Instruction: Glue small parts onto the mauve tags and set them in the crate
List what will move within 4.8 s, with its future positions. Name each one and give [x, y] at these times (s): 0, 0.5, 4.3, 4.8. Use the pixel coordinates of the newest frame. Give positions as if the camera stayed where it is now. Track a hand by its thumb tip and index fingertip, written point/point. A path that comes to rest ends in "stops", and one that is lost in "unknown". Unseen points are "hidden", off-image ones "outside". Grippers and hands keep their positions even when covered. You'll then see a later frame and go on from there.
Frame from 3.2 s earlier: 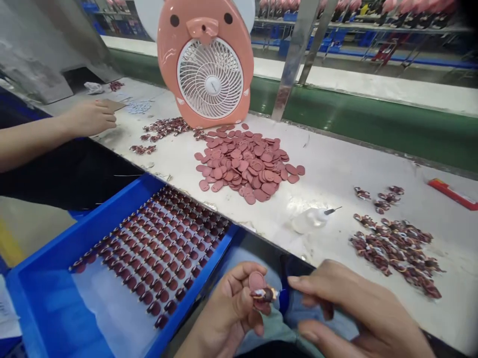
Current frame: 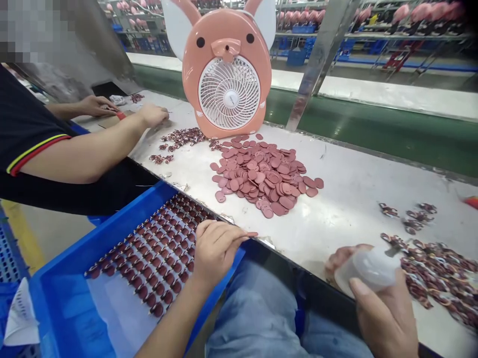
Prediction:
clear glue bottle with needle tip: [370, 270] [325, 304] [366, 253] [337, 226]
left hand: [244, 237]/[247, 237] [285, 333]/[302, 334] unknown
right hand: [348, 269]/[343, 258] [306, 346]/[303, 305] [410, 281]/[362, 233] [398, 233]/[399, 220]

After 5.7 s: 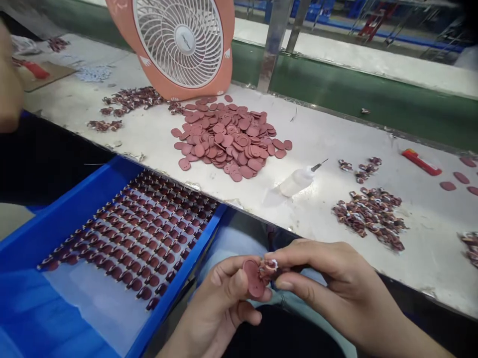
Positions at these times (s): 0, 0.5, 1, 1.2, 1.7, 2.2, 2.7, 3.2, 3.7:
mauve oval tag: [254, 278] [252, 282] [252, 280] [252, 278] [250, 273] [257, 282] [259, 295] [262, 297] [248, 280]
small brown and white figure part: [269, 267] [260, 278] [259, 280] [258, 280] [257, 274] [265, 294] [278, 326] [278, 327] [255, 285]
left hand: [248, 271]/[259, 275] [248, 276]/[260, 278] [246, 273]/[258, 270] [246, 269]/[257, 268] [246, 266]/[257, 265] [257, 281]/[260, 267] [262, 307]/[262, 279] [257, 308]/[264, 283] [239, 272]/[255, 272]
right hand: [277, 282]/[262, 269] [273, 291]/[259, 283] [274, 287]/[260, 290] [275, 286]/[256, 283] [272, 280]/[260, 282] [283, 301]/[260, 288] unknown

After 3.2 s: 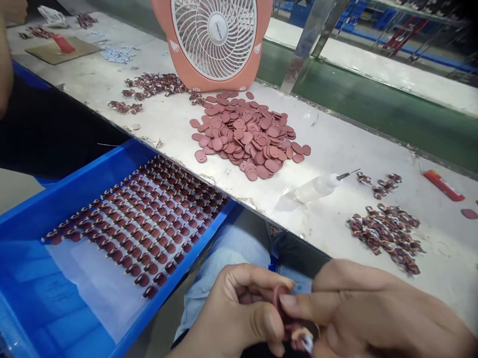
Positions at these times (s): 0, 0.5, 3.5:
mauve oval tag: [282, 303] [269, 283] [19, 239]
small brown and white figure part: [300, 338] [278, 290] [15, 235]
left hand: [286, 317]/[287, 289] [258, 274]/[272, 276] [183, 153]/[184, 149]
right hand: [297, 307]/[302, 334] [305, 320]/[298, 277] [313, 213]/[346, 185]

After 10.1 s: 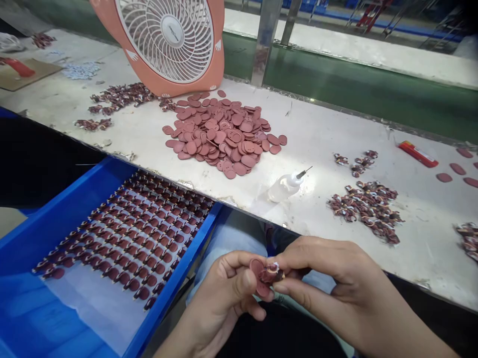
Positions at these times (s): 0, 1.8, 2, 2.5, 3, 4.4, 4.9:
mauve oval tag: [260, 277] [259, 276] [257, 274] [256, 274] [243, 268] [55, 274] [59, 274]
small brown and white figure part: [273, 272] [270, 295] [267, 286] [265, 282] [250, 272] [50, 273] [55, 273]
left hand: [257, 271]/[265, 271] [256, 273]/[262, 268] [255, 267]/[260, 265] [249, 267]/[261, 269] [228, 256]/[251, 265] [79, 264]/[74, 267] [67, 274]/[53, 275]
right hand: [276, 279]/[265, 278] [281, 293]/[260, 288] [278, 285]/[262, 288] [276, 285]/[259, 289] [261, 283]/[243, 266] unknown

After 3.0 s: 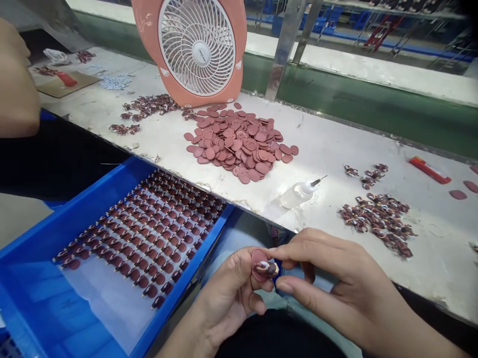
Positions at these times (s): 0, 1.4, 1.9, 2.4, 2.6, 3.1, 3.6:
clear glue bottle with needle tip: [298, 195] [298, 195] [298, 195] [298, 195] [298, 195] [296, 194] [288, 233]
mauve oval tag: [260, 266] [79, 262] [76, 264] [77, 262] [78, 261] [80, 255] [80, 255]
small brown and white figure part: [267, 268] [75, 261] [73, 262] [73, 259] [74, 258] [74, 251] [74, 251]
left hand: [248, 251]/[267, 263] [101, 254]/[95, 257] [84, 265]/[72, 264] unknown

